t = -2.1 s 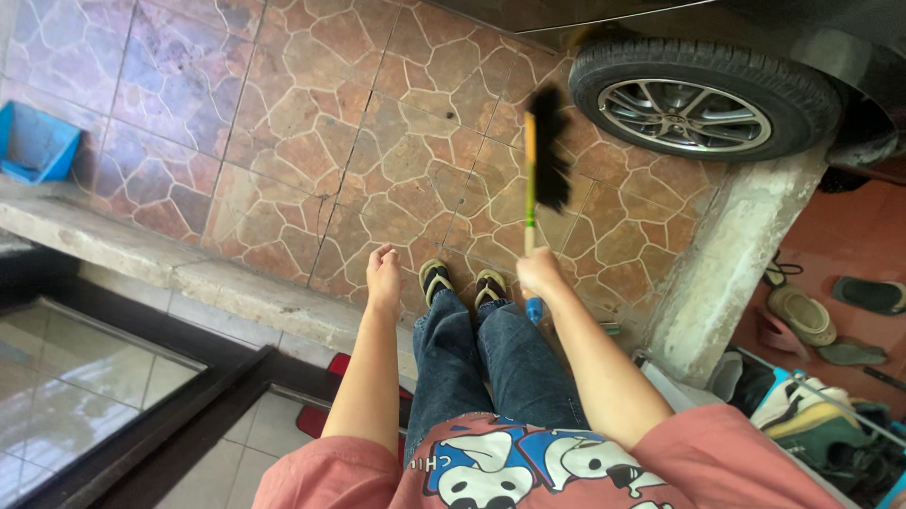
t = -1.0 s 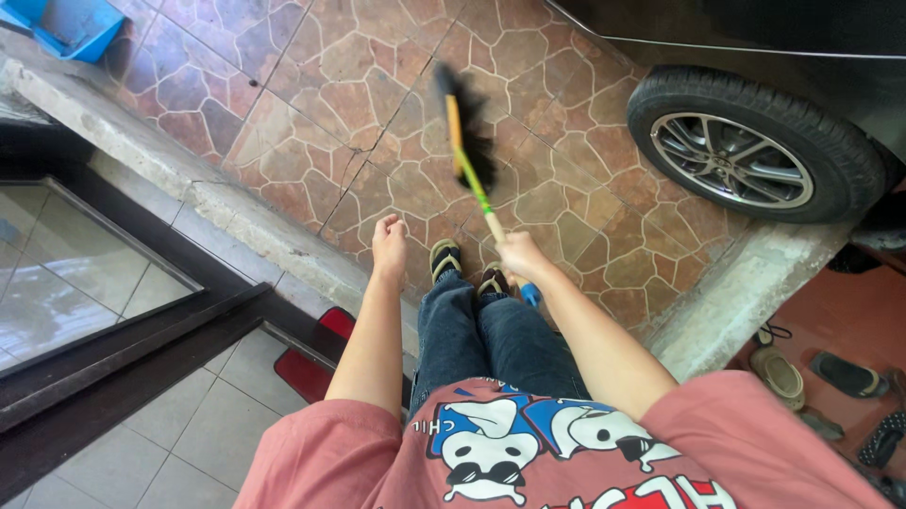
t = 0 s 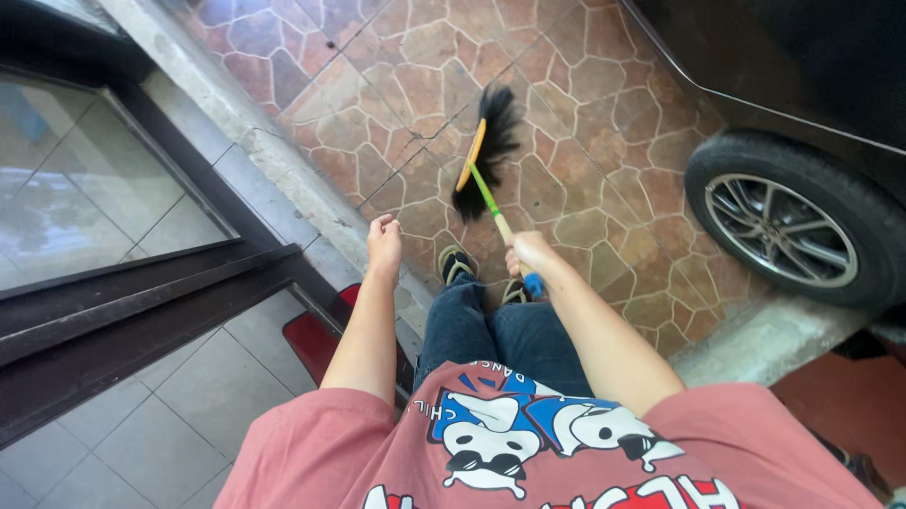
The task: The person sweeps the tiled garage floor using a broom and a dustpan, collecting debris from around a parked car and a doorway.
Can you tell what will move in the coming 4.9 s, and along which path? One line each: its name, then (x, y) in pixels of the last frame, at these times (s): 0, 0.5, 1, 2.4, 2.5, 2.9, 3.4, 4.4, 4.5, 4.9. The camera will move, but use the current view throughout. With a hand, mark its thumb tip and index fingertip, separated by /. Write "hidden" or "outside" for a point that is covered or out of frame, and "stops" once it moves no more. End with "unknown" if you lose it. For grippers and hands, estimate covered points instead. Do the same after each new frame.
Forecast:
broom with green handle and black bristles: (484, 191) (513, 143) (582, 186) (597, 363) (584, 335) (569, 259) (585, 331) (541, 232) (522, 189) (504, 194)
left hand: (396, 221)/(392, 214) (382, 224)/(375, 221) (495, 241)/(480, 241) (575, 395)/(562, 395) (579, 403)/(565, 402) (585, 404)/(571, 402) (584, 404)/(570, 404) (558, 360)/(545, 360) (557, 358)/(544, 358) (531, 322)/(518, 323)
right hand: (506, 243)/(512, 247) (580, 213)/(571, 214) (699, 179)/(684, 190) (639, 314)/(642, 307) (622, 301)/(631, 293) (656, 243)/(653, 243) (637, 291)/(630, 291) (606, 196)/(598, 195) (589, 161)/(583, 160) (598, 162)/(589, 166)

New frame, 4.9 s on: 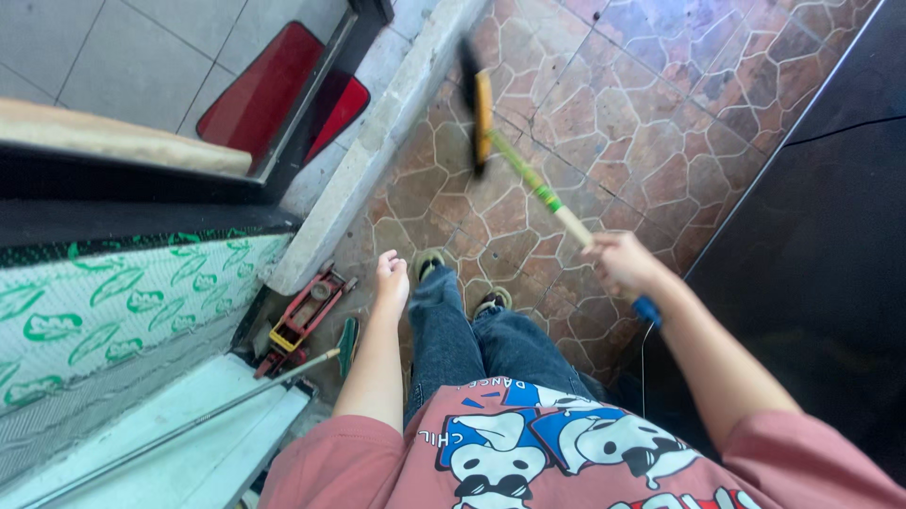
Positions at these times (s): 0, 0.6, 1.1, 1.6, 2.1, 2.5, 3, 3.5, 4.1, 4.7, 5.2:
broom with green handle and black bristles: (532, 178) (493, 149) (543, 52) (590, 79) (612, 16) (650, 80) (736, 34) (703, 235) (630, 322) (641, 227) (675, 247)
left hand: (401, 258)/(394, 248) (373, 166)/(367, 159) (396, 130)/(391, 124) (443, 84)/(437, 79) (465, 79)/(459, 75) (500, 55)/(493, 50) (533, 48)/(526, 43) (612, 32)/(611, 28) (618, 112)/(622, 113) (596, 119)/(601, 118) (611, 131)/(618, 130)
right hand: (586, 252)/(578, 248) (539, 184)/(545, 191) (581, 137)/(575, 143) (624, 138)/(620, 147) (655, 100)/(644, 103) (683, 139)/(675, 145) (740, 134)/(729, 137) (628, 272)/(634, 284) (583, 311)/(575, 319) (582, 222)/(579, 229) (601, 259)/(602, 270)

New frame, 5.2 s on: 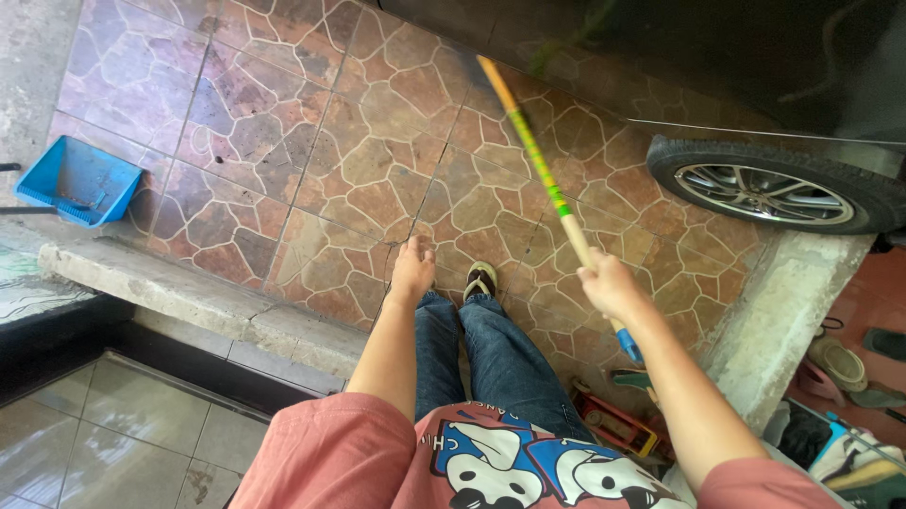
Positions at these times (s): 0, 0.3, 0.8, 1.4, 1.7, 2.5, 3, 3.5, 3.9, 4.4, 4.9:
broom with green handle and black bristles: (546, 178) (502, 179) (473, 183) (594, 174) (575, 125) (471, 165) (472, 201) (424, 220) (514, 198) (514, 132) (427, 60)
left hand: (428, 251)/(422, 236) (407, 261)/(399, 248) (398, 253)/(390, 241) (425, 212)/(420, 201) (426, 194)/(422, 185) (416, 221)/(412, 214) (393, 245)/(388, 236) (363, 260)/(356, 251) (346, 228)/(340, 218) (348, 193)/(344, 187) (324, 179)/(320, 173)
right hand: (578, 267)/(583, 253) (516, 247)/(519, 251) (524, 283)/(524, 261) (559, 244)/(573, 236) (552, 173)/(562, 168) (500, 241)/(507, 217) (531, 304)/(537, 274) (479, 292)/(481, 268) (530, 306)/(545, 283) (488, 197)/(505, 189) (421, 116)/(435, 98)

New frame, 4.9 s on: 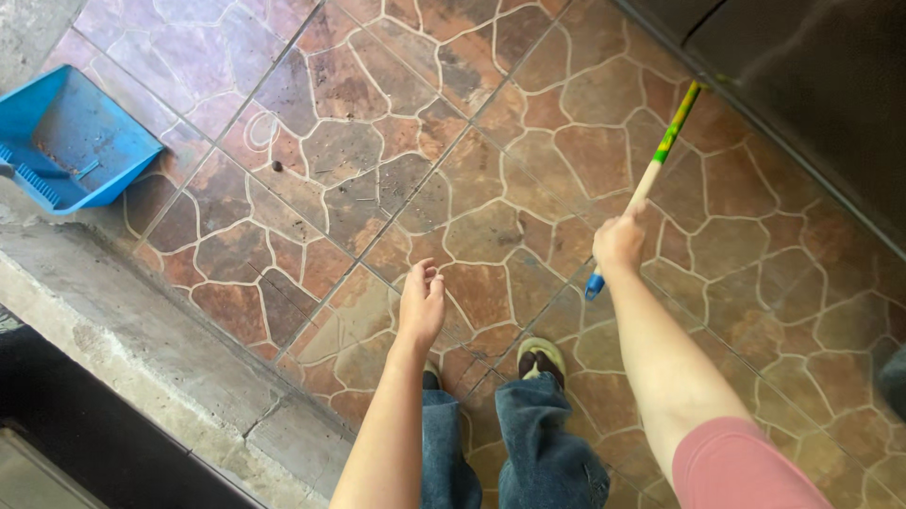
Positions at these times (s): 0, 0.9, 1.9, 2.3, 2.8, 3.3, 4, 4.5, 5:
broom with green handle and black bristles: (668, 139) (569, 247) (495, 385) outside (441, 451) (463, 461) (384, 329) (852, 417) (704, 251)
left hand: (439, 276)/(432, 261) (427, 328)/(418, 308) (281, 452)/(278, 408) outside/(184, 467) outside outside/(56, 488) (58, 499)/(70, 450) (221, 228)/(222, 197) (268, 115)/(268, 98)
right hand: (616, 218)/(650, 198) (626, 443)/(644, 383) outside outside outside outside outside outside (597, 308)/(608, 327)

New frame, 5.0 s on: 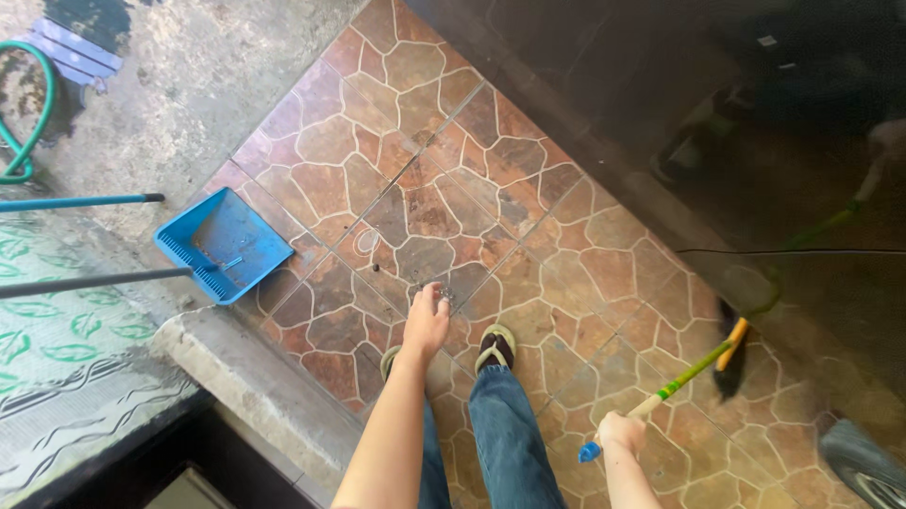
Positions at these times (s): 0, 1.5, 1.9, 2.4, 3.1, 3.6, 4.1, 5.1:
broom with green handle and black bristles: (682, 379) (545, 175) (529, 259) (513, 342) (449, 350) (446, 178) (385, 278) (522, 127)
left hand: (444, 300)/(438, 285) (417, 264)/(416, 253) (402, 294)/(400, 280) (370, 324)/(368, 302) (284, 375)/(284, 352) (238, 368)/(235, 347) (247, 357)/(249, 338) (326, 266)/(323, 255)
right hand: (619, 407)/(625, 418) (545, 263)/(561, 241) (545, 381)/(562, 354) (564, 484)/(577, 447) (495, 458)/(502, 432) (472, 263)/(485, 263) (448, 383)/(453, 358) (484, 171)/(506, 159)

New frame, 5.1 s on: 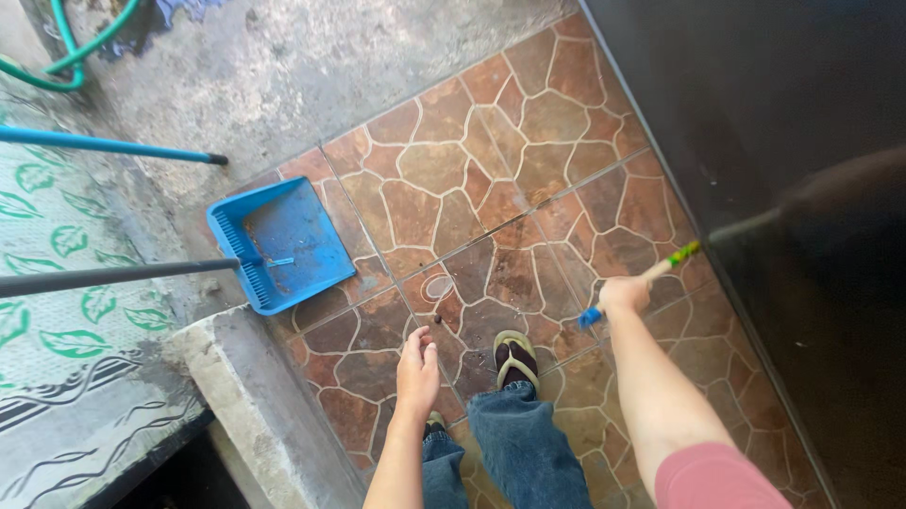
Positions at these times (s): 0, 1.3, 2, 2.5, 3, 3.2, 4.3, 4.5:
broom with green handle and black bristles: (682, 254) (596, 276) (567, 287) (506, 151) (428, 274) (430, 338) (349, 287) (397, 340)
blue long-handled dustpan: (279, 246) (279, 246) (279, 246) (279, 246) (279, 246) (279, 246) (191, 224) (164, 194)
left hand: (430, 346)/(426, 328) (421, 384)/(415, 360) (395, 407)/(383, 381) (365, 467)/(353, 437) (88, 479)/(48, 454) outside outside outside
right hand: (617, 281)/(645, 277) (690, 472)/(697, 416) (661, 421)/(656, 378) (637, 301)/(629, 272) (521, 377)/(517, 341) (545, 495)/(541, 439) (460, 416)/(455, 343) outside/(524, 424)

